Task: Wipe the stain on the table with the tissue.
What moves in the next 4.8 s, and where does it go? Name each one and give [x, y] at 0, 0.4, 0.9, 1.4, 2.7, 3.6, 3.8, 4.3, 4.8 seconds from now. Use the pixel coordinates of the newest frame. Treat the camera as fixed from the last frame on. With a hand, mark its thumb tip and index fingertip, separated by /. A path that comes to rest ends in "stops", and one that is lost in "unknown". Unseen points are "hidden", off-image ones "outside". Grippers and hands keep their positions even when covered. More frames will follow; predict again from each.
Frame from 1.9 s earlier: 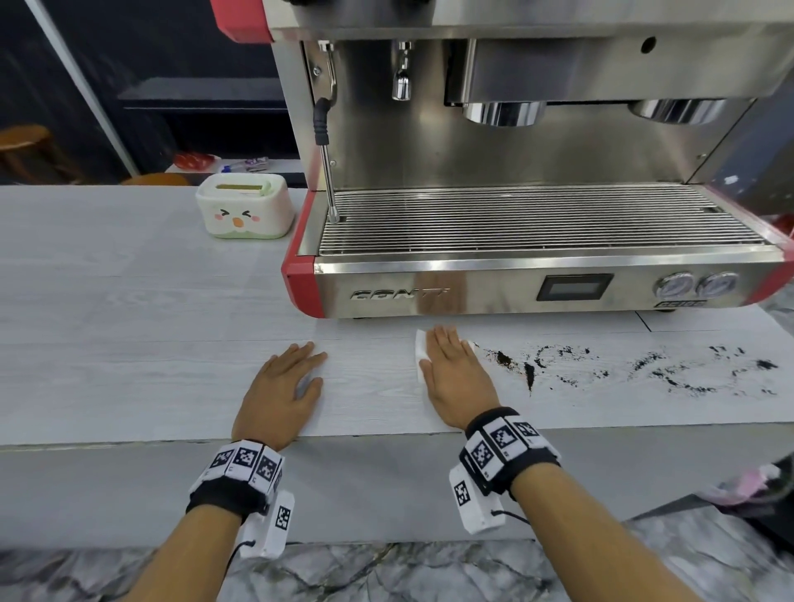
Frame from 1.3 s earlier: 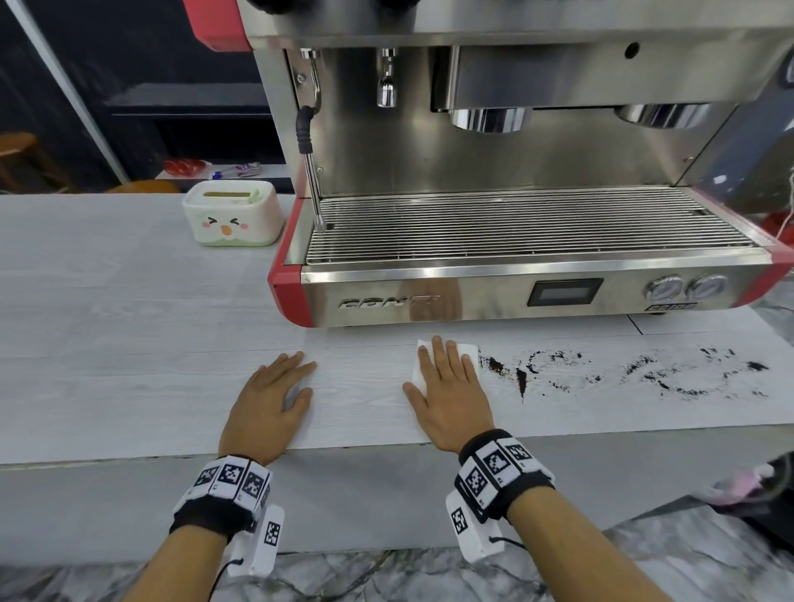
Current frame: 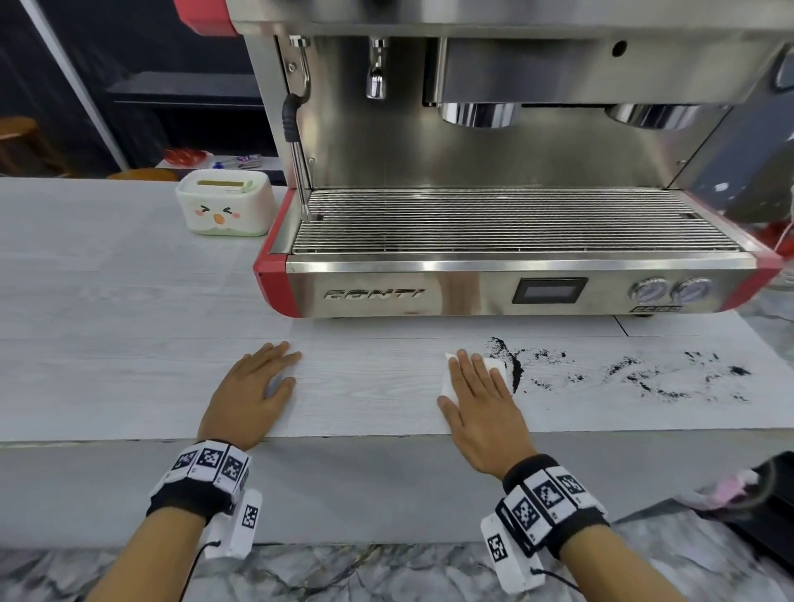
white tissue: [475, 377] [507, 372] [506, 371] [537, 371] [552, 350] [556, 343] [585, 344] [545, 379] [596, 372]
left hand: [289, 380]/[299, 353] [299, 378]/[306, 351] [428, 380]/[429, 350] [465, 386]/[460, 356] stops
right hand: [443, 398]/[455, 355] [480, 390]/[486, 350] [478, 389]/[485, 350] [517, 388]/[506, 352] [532, 358]/[529, 329] [526, 351]/[530, 323] [553, 353]/[562, 325] [525, 396]/[519, 359] [577, 385]/[568, 350]

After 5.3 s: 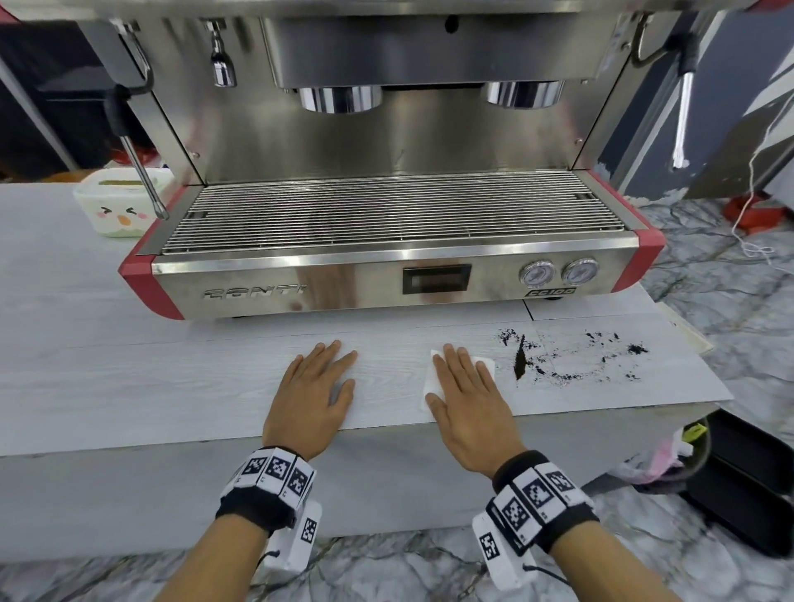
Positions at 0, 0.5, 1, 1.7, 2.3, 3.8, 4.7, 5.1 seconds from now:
white tissue: [458, 377] [526, 363] [486, 346] [499, 345] [549, 351] [535, 338] [565, 329] [555, 360]
left hand: [349, 382]/[354, 350] [349, 382]/[354, 350] [352, 381]/[355, 351] [352, 381]/[355, 351] [354, 381]/[355, 352] [502, 356]/[498, 330] stops
right hand: [433, 393]/[437, 354] [503, 372]/[503, 340] [465, 359]/[463, 325] [484, 351]/[486, 318] [527, 359]/[530, 327] [520, 351]/[508, 317] [544, 338]/[543, 306] [540, 378]/[526, 342]

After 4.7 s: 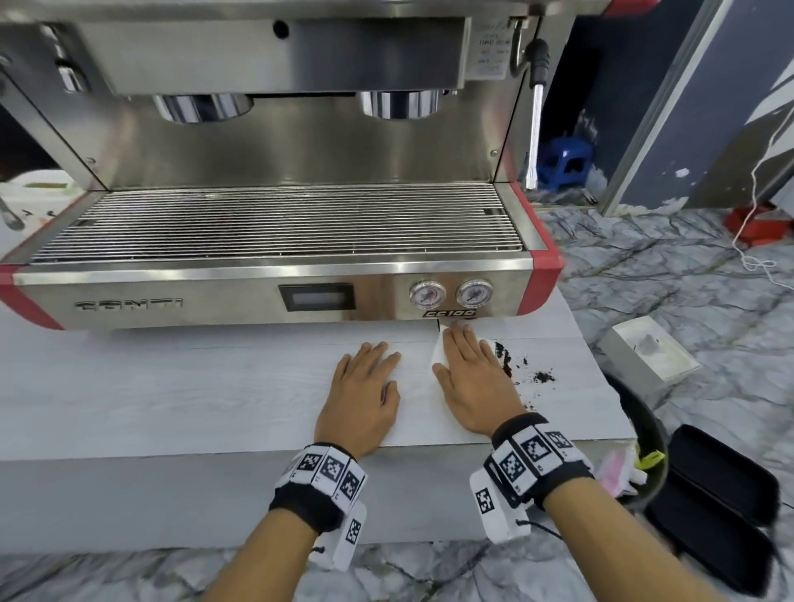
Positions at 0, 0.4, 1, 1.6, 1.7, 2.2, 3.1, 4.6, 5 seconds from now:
white tissue: [464, 353] [444, 386] [453, 373] [480, 370] [481, 366] [461, 349] [451, 393] [484, 373] [497, 352]
right hand: [439, 361]/[447, 327] [419, 406]/[422, 365] [432, 388]/[436, 347] [453, 380]/[460, 344] [458, 376]/[465, 338] [433, 358]/[445, 324] [429, 412]/[428, 367] [463, 391]/[466, 346] [469, 362]/[478, 326]

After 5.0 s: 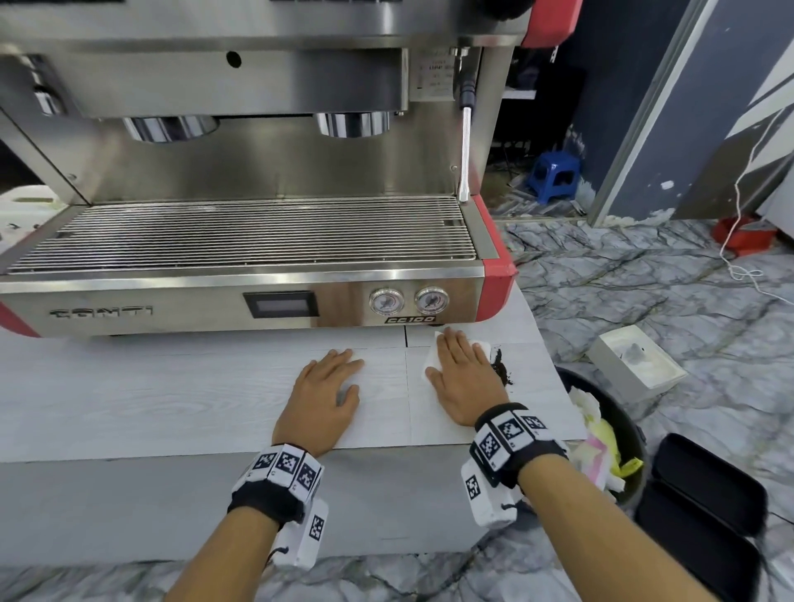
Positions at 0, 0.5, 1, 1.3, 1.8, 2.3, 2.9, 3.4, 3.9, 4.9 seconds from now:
white tissue: [458, 357] [444, 378] [473, 390] [493, 383] [520, 367] [538, 351] [482, 378] [483, 358] [526, 339] [462, 392]
left hand: [354, 386]/[362, 359] [356, 387]/[361, 361] [371, 380]/[374, 354] [419, 380]/[420, 350] stops
right hand: [431, 367]/[441, 332] [426, 395]/[427, 354] [447, 408]/[448, 366] [467, 400]/[467, 358] [506, 385]/[497, 344] [529, 362]/[528, 327] [459, 398]/[454, 358] [462, 371]/[461, 334] [516, 351]/[521, 321] [444, 410]/[443, 378]

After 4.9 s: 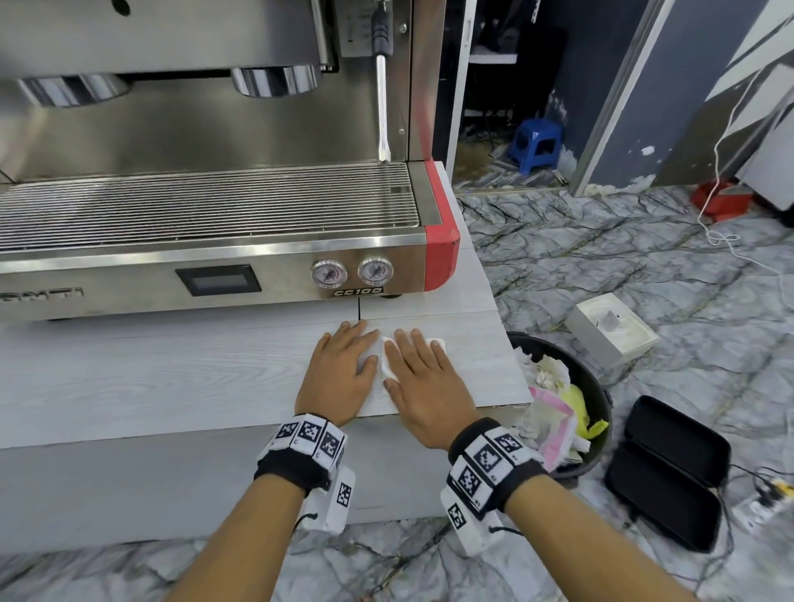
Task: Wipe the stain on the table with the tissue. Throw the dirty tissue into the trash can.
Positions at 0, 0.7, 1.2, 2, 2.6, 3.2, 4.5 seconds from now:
white tissue: [412, 362] [502, 333] [474, 315] [499, 323] [443, 333] [471, 328] [578, 362]
left hand: [372, 352]/[376, 324] [371, 353]/[375, 326] [372, 355]/[376, 328] [372, 354]/[376, 331] [453, 337]/[450, 310] [453, 316]/[458, 309] [563, 351]/[558, 359]
right hand: [391, 380]/[394, 349] [490, 344]/[494, 315] [469, 328]/[465, 297] [492, 326]/[493, 294] [448, 360]/[441, 303] [483, 319]/[474, 302] [584, 348]/[594, 362]

